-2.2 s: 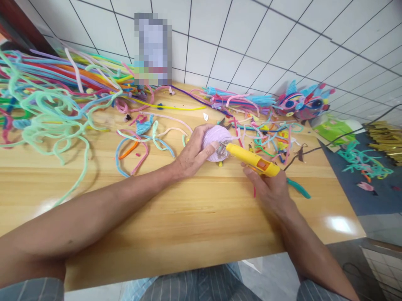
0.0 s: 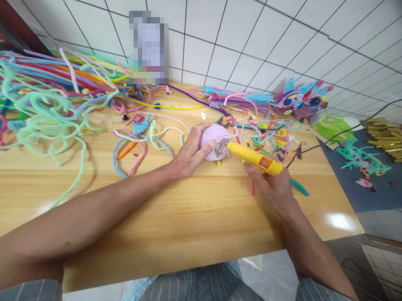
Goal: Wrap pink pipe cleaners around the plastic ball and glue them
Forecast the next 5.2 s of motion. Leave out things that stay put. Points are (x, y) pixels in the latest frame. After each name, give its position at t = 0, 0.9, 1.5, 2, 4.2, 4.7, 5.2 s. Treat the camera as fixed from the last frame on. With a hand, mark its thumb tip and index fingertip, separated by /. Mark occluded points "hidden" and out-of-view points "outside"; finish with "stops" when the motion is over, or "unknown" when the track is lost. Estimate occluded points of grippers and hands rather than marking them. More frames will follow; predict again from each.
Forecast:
yellow hot glue gun: (254, 158) (251, 157) (253, 156) (250, 157) hidden (332, 165) (332, 165)

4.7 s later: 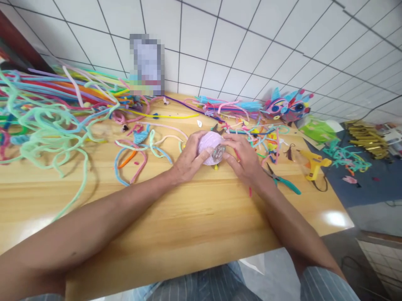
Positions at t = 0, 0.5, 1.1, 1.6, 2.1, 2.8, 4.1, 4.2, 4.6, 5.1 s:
left hand: (211, 150)/(208, 133) (212, 150)/(209, 133) (212, 151)/(208, 133) (209, 148)/(208, 133) (210, 145)/(209, 137) (212, 150)/(208, 137) (215, 150)/(210, 138) (215, 150)/(210, 138) (211, 149)/(211, 138) (210, 161)/(212, 136)
right hand: (223, 154)/(218, 145) (217, 159)/(217, 144) (213, 158)/(217, 143) (211, 159)/(217, 144) (212, 163)/(214, 149) (212, 165)/(220, 147) (213, 166)/(217, 148) (213, 166)/(216, 148) (213, 164)/(216, 148) (215, 163)/(219, 148)

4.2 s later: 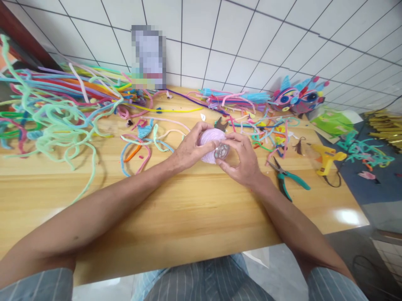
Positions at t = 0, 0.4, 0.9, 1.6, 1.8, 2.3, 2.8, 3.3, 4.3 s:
left hand: (218, 143)/(213, 131) (214, 142)/(215, 131) (213, 154)/(216, 129) (215, 153)/(216, 129) (214, 153)/(216, 129) (215, 153)/(217, 130) stops
right hand: (217, 159)/(220, 141) (217, 158)/(220, 141) (219, 157)/(222, 141) (218, 157)/(221, 140) (220, 156)/(221, 139) (230, 146)/(219, 144) (230, 145)/(218, 146) (232, 143)/(221, 145) (229, 150)/(227, 141)

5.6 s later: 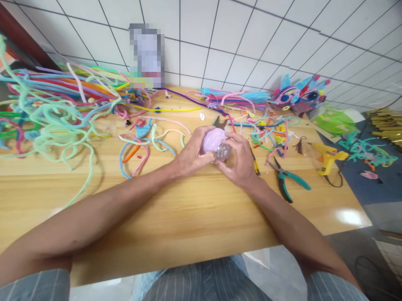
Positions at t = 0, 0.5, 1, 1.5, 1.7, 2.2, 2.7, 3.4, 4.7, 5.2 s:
left hand: (214, 154)/(215, 130) (219, 145)/(214, 134) (221, 146)/(215, 134) (219, 147)/(215, 135) (219, 149)/(217, 133) (220, 148)/(212, 134) (217, 143)/(211, 131) (220, 148)/(212, 134) stops
right hand: (214, 159)/(220, 141) (213, 161)/(219, 144) (216, 159)/(220, 144) (215, 160)/(219, 145) (214, 160)/(218, 145) (294, 158)/(298, 154) (219, 157)/(232, 136) (218, 158)/(229, 139) stops

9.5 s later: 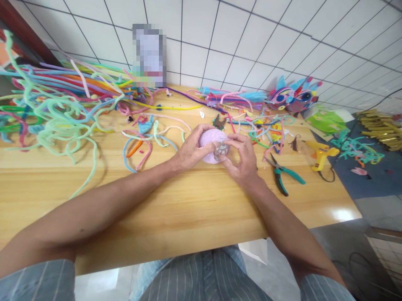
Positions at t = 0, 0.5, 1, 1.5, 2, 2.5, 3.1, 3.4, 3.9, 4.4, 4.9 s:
right hand: (221, 156)/(223, 143) (217, 158)/(224, 143) (215, 161)/(223, 141) (211, 162)/(222, 141) (211, 162)/(221, 141) (210, 162)/(221, 141) (211, 160)/(221, 141) (211, 160)/(221, 141) (211, 160)/(221, 140) (318, 150)/(323, 144) (305, 148)/(316, 156)

